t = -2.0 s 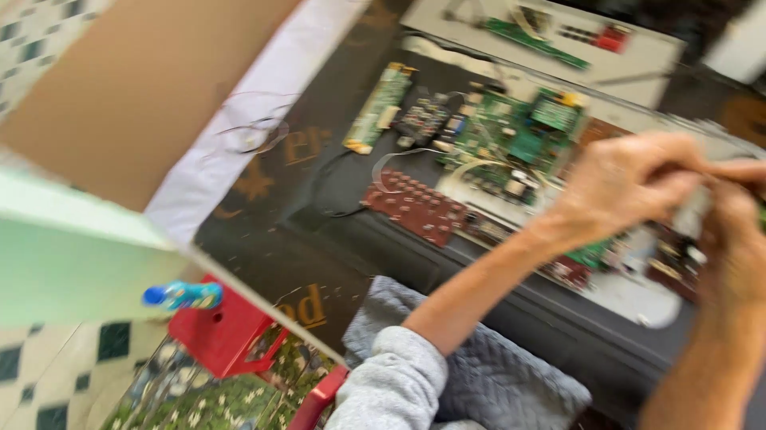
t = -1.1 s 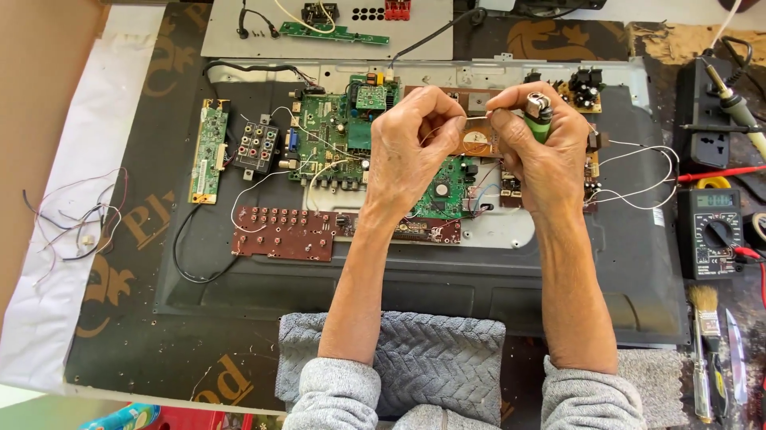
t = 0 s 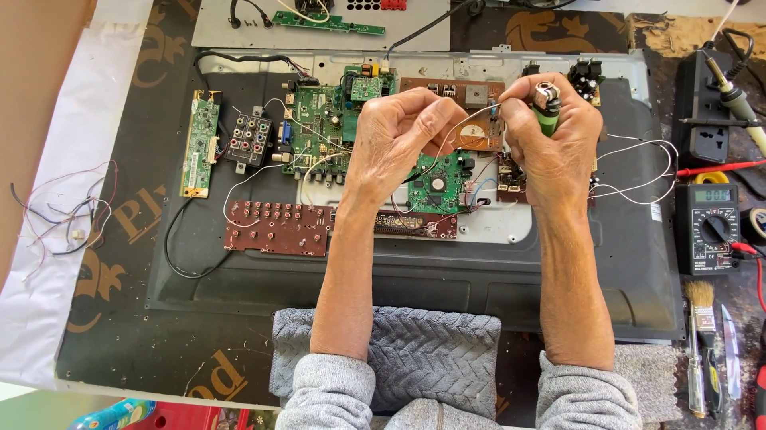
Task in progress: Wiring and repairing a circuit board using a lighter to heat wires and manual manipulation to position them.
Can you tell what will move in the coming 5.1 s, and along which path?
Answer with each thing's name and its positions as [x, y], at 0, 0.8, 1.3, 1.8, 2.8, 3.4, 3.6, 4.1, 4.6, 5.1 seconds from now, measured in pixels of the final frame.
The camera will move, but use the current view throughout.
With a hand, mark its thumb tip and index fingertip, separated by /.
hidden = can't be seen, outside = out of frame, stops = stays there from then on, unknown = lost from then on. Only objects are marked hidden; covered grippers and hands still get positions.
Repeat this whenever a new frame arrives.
green lighter: [547, 110] [528, 116] [535, 116] [532, 119] [538, 121] [540, 119] [538, 119] [539, 118] [544, 113] [536, 116]
thin white wire: [469, 116] [473, 117] [477, 114] [479, 111] [486, 112] [487, 113] [488, 114] [485, 112] [481, 114] [474, 112]
left hand: [452, 104]/[465, 120] [463, 124]/[468, 126] [468, 118]/[469, 121] [469, 114]/[468, 119] [458, 107]/[467, 120] [459, 110]/[467, 123] [460, 112]/[468, 125] [474, 114]/[475, 118] [467, 115]/[471, 121] [460, 116]/[463, 121]
right hand: [507, 104]/[508, 106] [489, 107]/[488, 107] [485, 102]/[482, 104] [480, 109]/[489, 114] [491, 109]/[493, 116] [493, 111]/[495, 113] [495, 114]/[497, 114] [496, 109]/[497, 110] [492, 100]/[491, 101] [485, 101]/[482, 104]

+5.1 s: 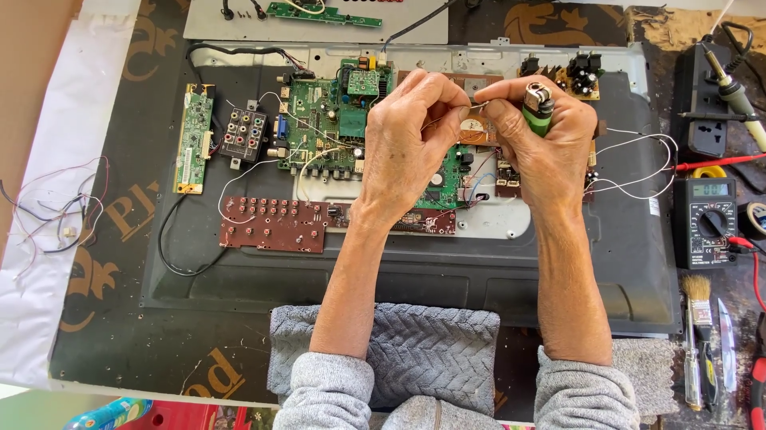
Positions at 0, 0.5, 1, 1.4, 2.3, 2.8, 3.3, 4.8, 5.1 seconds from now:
green lighter: [537, 110] [529, 113] [529, 120] [502, 132] [433, 113] [425, 108] [421, 107] [415, 106] [420, 118]
thin white wire: [474, 106] [471, 104] [462, 142] [467, 137] [478, 127] [471, 112] [471, 107] [469, 135] [459, 113]
left hand: [460, 110]/[463, 115] [461, 105]/[462, 112] [465, 98]/[478, 99] [494, 129]/[509, 110] [476, 114]/[466, 102] [470, 112]/[463, 120] [466, 109]/[457, 120] [463, 100]/[457, 105] [460, 114]/[472, 104]
right hand: [486, 95]/[482, 98] [476, 96]/[478, 98] [486, 118]/[482, 116] [457, 137]/[451, 136] [480, 106]/[479, 109] [475, 106]/[473, 103] [478, 103]/[479, 100] [472, 118]/[477, 105] [473, 117]/[477, 116]

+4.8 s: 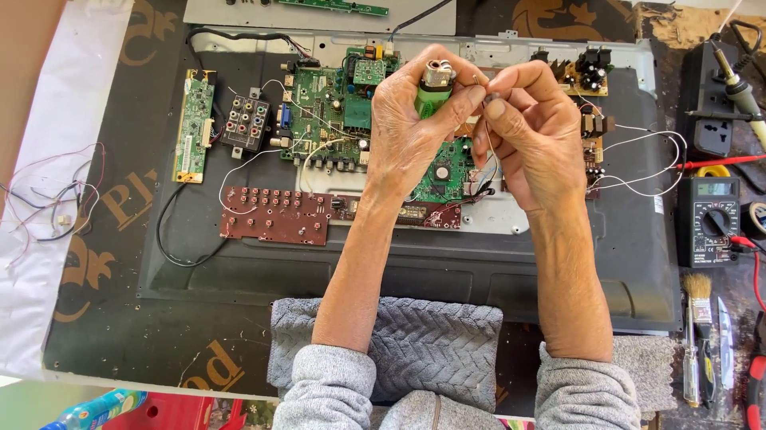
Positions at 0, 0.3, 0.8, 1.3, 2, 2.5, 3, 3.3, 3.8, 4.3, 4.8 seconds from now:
green lighter: [433, 91] [437, 103] [455, 113] [439, 98] [408, 80] [403, 80] [392, 77] [388, 72] [384, 74] [403, 84] [414, 94]
thin white wire: [486, 122] [476, 100] [483, 104] [468, 104] [458, 93] [460, 92] [481, 70] [467, 78] stops
left hand: [483, 85]/[477, 90] [479, 100]/[492, 90] [475, 107]/[485, 108] [483, 89]/[469, 92] [442, 85]/[434, 86] [434, 80]/[433, 83] [423, 72]/[423, 77] [432, 65]/[429, 63] [425, 62]/[428, 61] [431, 84]/[427, 81] [421, 101]/[412, 93]
right hand: [489, 105]/[494, 92] [490, 104]/[493, 104] [493, 97]/[492, 114] [475, 106]/[474, 103] [472, 89]/[478, 97] [478, 86]/[488, 99] [507, 72]/[517, 83] [499, 82]/[506, 93] stops

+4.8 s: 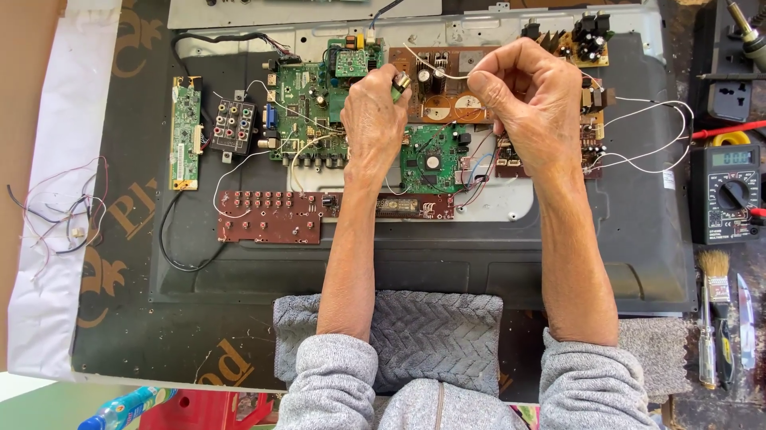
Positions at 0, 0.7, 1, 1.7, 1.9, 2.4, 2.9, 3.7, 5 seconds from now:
left hand: [406, 92]/[396, 85] [423, 88]/[423, 85] [444, 84]/[440, 85] [445, 84]/[443, 87] [448, 84]/[442, 88] [445, 82]/[443, 87] [403, 97]/[396, 81] [397, 102]/[396, 84] [410, 88]/[409, 86]
right hand: [469, 72]/[478, 84] [466, 73]/[473, 84] [456, 83]/[458, 88] [451, 83]/[456, 88] [453, 84]/[456, 88] [453, 81]/[459, 84] [457, 79]/[459, 74] [450, 87]/[453, 85] [442, 91]/[453, 73]

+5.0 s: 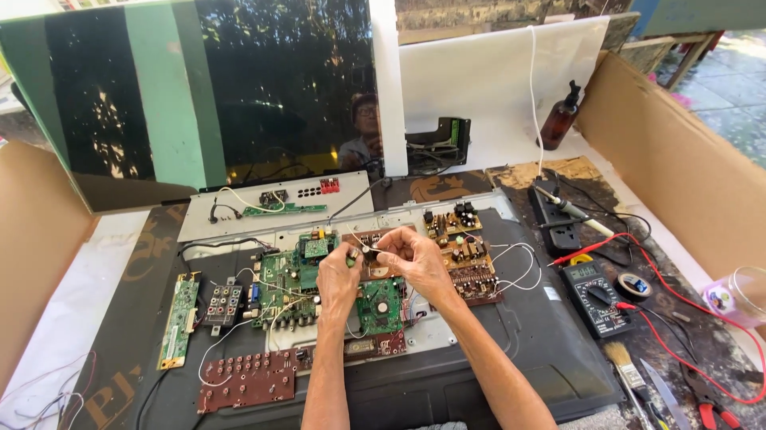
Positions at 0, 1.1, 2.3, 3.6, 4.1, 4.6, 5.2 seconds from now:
green lighter: [351, 258] [328, 259] [328, 257] [329, 257] [336, 258] stops
thin white wire: [365, 245] [367, 276] [361, 264] [362, 247] [358, 254] stops
left hand: [358, 259]/[358, 258] [321, 244]/[327, 230] [332, 251]/[336, 244] [343, 242]/[343, 262] [342, 249]/[345, 261] [350, 255]/[349, 262] [351, 257]/[349, 263]
right hand: [374, 258]/[380, 247] [387, 276]/[384, 276] [379, 268]/[381, 265] [382, 254]/[386, 253] [378, 259]/[381, 257] stops

